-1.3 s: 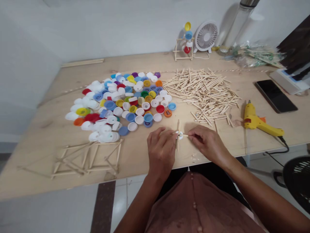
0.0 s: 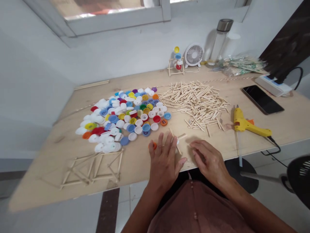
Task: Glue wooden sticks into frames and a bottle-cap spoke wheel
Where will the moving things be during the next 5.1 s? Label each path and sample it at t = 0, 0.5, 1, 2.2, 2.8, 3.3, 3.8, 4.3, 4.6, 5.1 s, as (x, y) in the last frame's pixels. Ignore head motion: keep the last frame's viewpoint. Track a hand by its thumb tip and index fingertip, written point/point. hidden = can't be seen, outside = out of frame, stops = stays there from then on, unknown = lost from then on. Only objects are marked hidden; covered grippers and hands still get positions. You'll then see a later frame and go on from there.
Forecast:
short wooden stick: hidden hidden hidden hidden hidden hidden hidden (215, 116) (222, 117) (223, 129)
left hand: (182, 157)/(177, 139) (182, 156)/(177, 139) (166, 154)/(169, 144) (172, 153)/(174, 148) (172, 154)/(173, 148) (172, 155)/(175, 148) (182, 150)/(186, 144) (217, 127)/(211, 112) (219, 124)/(223, 120) (225, 134)/(227, 130)
right hand: (195, 152)/(188, 148) (195, 152)/(189, 148) (199, 153)/(192, 150) (231, 122)/(227, 120) (219, 115)/(220, 118) (216, 116)/(217, 119) (220, 118)/(218, 122) (219, 120)/(218, 122) (228, 115)/(227, 116) (227, 135)/(225, 135)

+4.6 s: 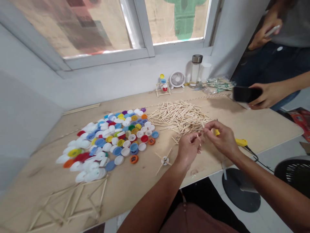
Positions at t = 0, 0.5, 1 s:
short wooden stick: (201, 131) (202, 144) (176, 169)
left hand: (201, 138)/(204, 134) (203, 149)/(206, 144) (179, 169)/(181, 170)
right hand: (205, 130)/(205, 131) (205, 149)/(204, 150) (225, 149)/(220, 140)

